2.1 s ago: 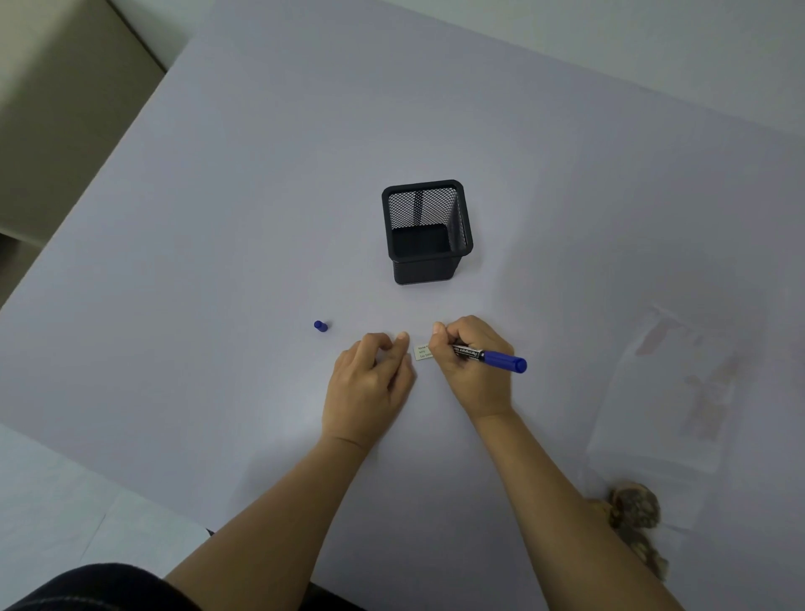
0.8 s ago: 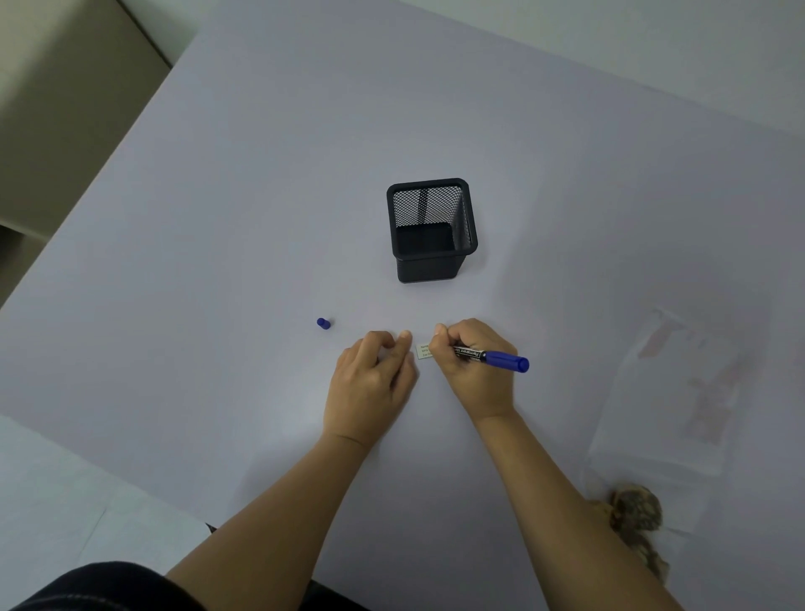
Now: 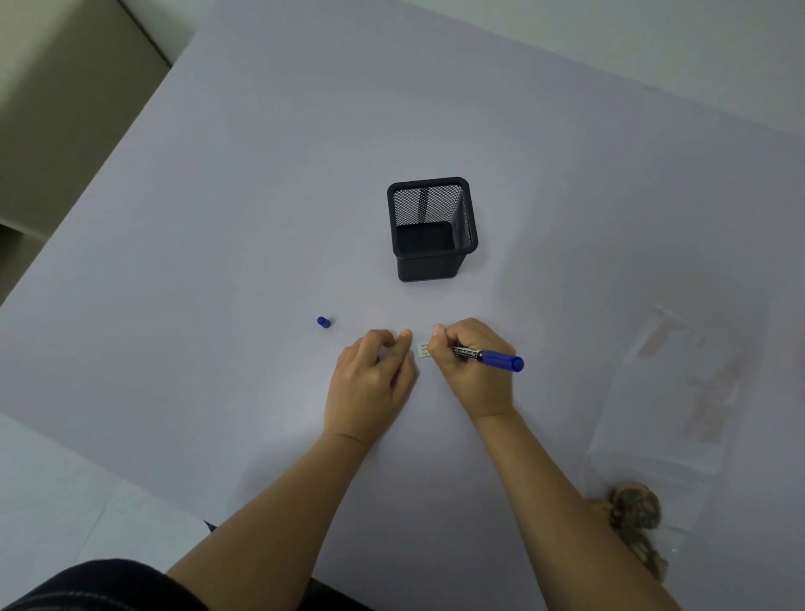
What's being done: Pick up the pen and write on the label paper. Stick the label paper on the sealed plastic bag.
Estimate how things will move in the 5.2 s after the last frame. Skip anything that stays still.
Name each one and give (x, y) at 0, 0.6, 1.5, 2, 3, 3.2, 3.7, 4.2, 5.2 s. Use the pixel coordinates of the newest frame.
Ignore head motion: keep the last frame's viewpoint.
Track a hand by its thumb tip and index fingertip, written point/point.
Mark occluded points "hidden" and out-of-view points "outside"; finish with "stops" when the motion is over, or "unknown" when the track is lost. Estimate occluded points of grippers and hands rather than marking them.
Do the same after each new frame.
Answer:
blue and black marker pen: (479, 355) (481, 355) (590, 333) (529, 323) (508, 284) (533, 197) (447, 221) (438, 219) (438, 219)
small blue pen cap: (323, 321) (323, 321) (323, 321) (349, 315) (422, 299) (433, 223) hidden hidden hidden
left hand: (405, 351)/(402, 334) (406, 351)/(403, 334) (366, 336)/(361, 303) (339, 319)/(351, 312) (413, 301)/(424, 292) (406, 221)/(412, 194) (393, 214)/(386, 185) (430, 362)/(420, 336) (426, 354)/(418, 344)
right hand: (440, 325)/(448, 352) (444, 323)/(453, 350) (573, 294)/(537, 313) (523, 301)/(511, 308) (519, 271)/(521, 256) (581, 161)/(619, 135) (448, 200)/(481, 159) (444, 360)/(449, 328) (447, 358)/(442, 336)

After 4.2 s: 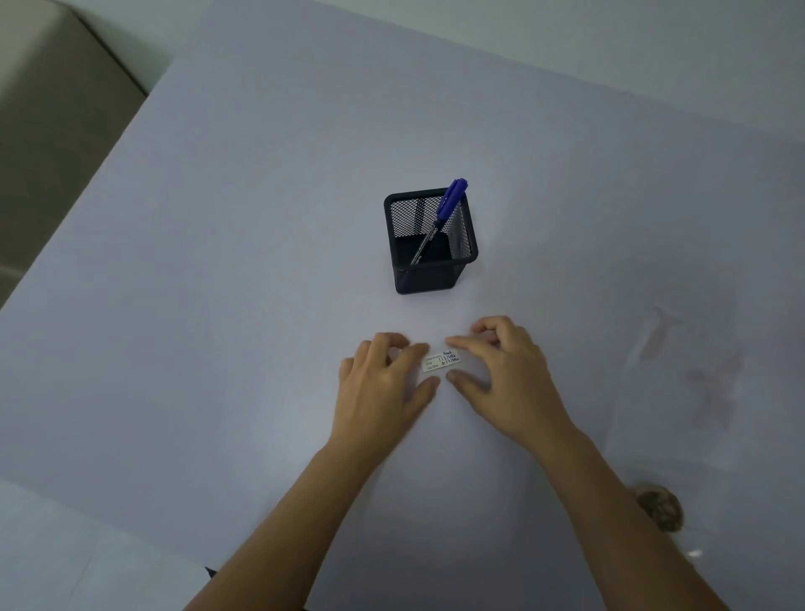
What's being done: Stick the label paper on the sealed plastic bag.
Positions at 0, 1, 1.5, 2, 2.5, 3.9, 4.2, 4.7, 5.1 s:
white printed label: (440, 360) (438, 354) (442, 361) (443, 361) (448, 351) (529, 350) (526, 359) stops
left hand: (434, 378)/(421, 351) (430, 369)/(419, 359) (422, 371)/(428, 351) (423, 369)/(419, 355) (426, 364)/(424, 337) (461, 349)/(463, 326) (469, 352)/(462, 339) (463, 353)/(458, 341) (458, 347)/(455, 344)
right hand: (448, 374)/(450, 340) (450, 372)/(444, 350) (450, 372)/(447, 345) (446, 368)/(446, 343) (457, 359)/(458, 356) (495, 357)/(499, 348) (492, 363)/(498, 351) (492, 371)/(498, 362) (497, 364)/(499, 350)

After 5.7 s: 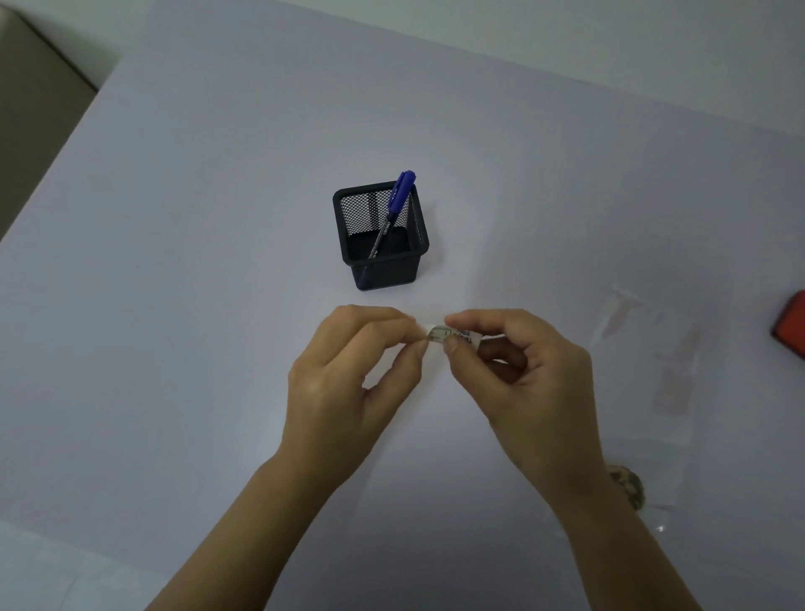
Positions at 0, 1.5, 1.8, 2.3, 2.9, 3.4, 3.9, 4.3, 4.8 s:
white printed label: (450, 335) (443, 357) (414, 322) (345, 339) (448, 321) (668, 366) (645, 370) stops
white label backing strip: hidden hidden (440, 325) (402, 352) stops
left hand: (414, 333)/(409, 327) (434, 320)/(428, 316) (389, 321)/(390, 325) (319, 339)/(325, 341) (419, 320)/(426, 322) (641, 356)/(643, 362) (627, 357)/(626, 361) stops
right hand: (449, 337)/(446, 317) (455, 327)/(444, 324) (452, 327)/(454, 323) (420, 350)/(421, 346) (549, 345)/(555, 327) (660, 412)/(682, 357) (656, 410)/(677, 359) (655, 409)/(663, 380) (652, 410)/(651, 382)

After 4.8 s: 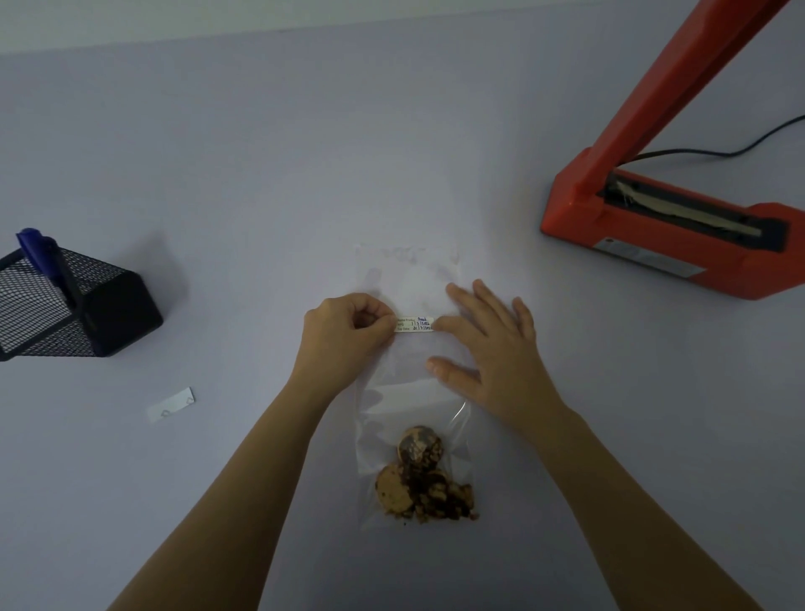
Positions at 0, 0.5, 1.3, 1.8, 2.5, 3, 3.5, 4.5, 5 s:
white printed label: (413, 325) (412, 326) (412, 325) (412, 324) (412, 324) (412, 324) (412, 324) (419, 319) (356, 171)
clear plastic bag of cookies: (413, 387) (413, 387) (413, 387) (413, 387) (413, 387) (413, 387) (413, 387) (419, 377) (365, 241)
left hand: (391, 318)/(393, 321) (390, 318)/(392, 321) (385, 351)/(400, 327) (379, 354)/(383, 306) (397, 345)/(373, 292) (412, 371)/(372, 311) (414, 370)/(388, 305) (386, 440)/(342, 386) (326, 282)/(281, 239)
right hand: (430, 358)/(436, 326) (430, 356)/(432, 318) (430, 355)/(430, 316) (429, 355)/(430, 315) (429, 356)/(432, 302) (407, 375)/(427, 295) (418, 357)/(441, 292) (418, 473)/(481, 402) (371, 304)/(411, 223)

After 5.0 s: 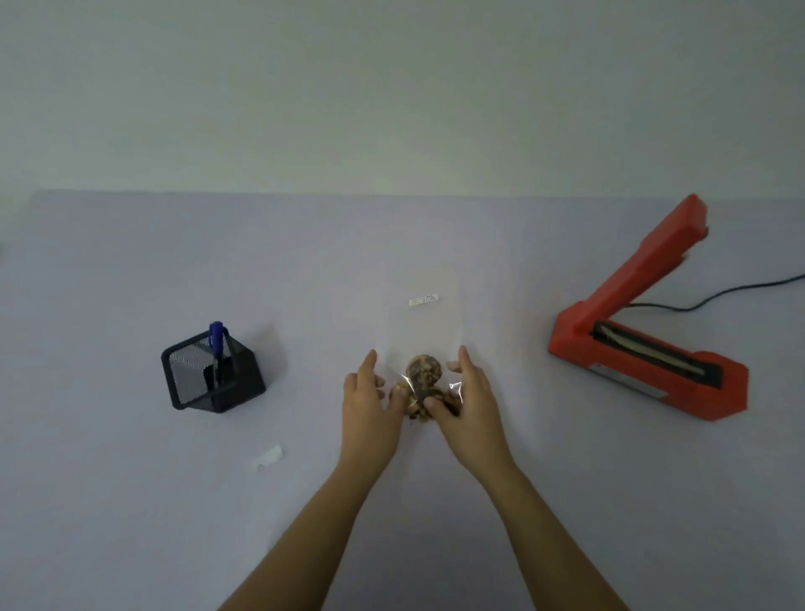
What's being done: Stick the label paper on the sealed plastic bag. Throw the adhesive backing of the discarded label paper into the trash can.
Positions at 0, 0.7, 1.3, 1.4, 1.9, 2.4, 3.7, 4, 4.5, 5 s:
blue and black marker pen: (218, 359) (218, 359) (218, 359) (218, 359) (315, 242) (341, 177) (330, 192) (330, 192) (330, 192) hidden
white printed label: (424, 300) (409, 239) stops
white label backing strip: (268, 457) (268, 457) (268, 457) (268, 457) (268, 457) (268, 457) (256, 462) (257, 463) outside outside
black mesh pen holder: (214, 372) (214, 372) (214, 372) (212, 361) (311, 250) (338, 188) stops
clear plastic bag of cookies: (424, 346) (410, 281) stops
left hand: (401, 375)/(370, 341) (390, 309)/(368, 285) (248, 364)/(190, 322) (249, 374)/(187, 330) (333, 264)/(296, 214) (357, 204)/(317, 153) (255, 465)/(244, 452) (250, 466)/(245, 454) outside/(203, 586) outside
right hand: (429, 394)/(460, 340) (409, 321)/(441, 286) (358, 411)/(384, 372) (357, 422)/(386, 379) (356, 428)/(386, 386) (357, 429)/(390, 386) (286, 524)/(316, 465) (286, 523)/(314, 466) outside/(277, 581) outside/(272, 584)

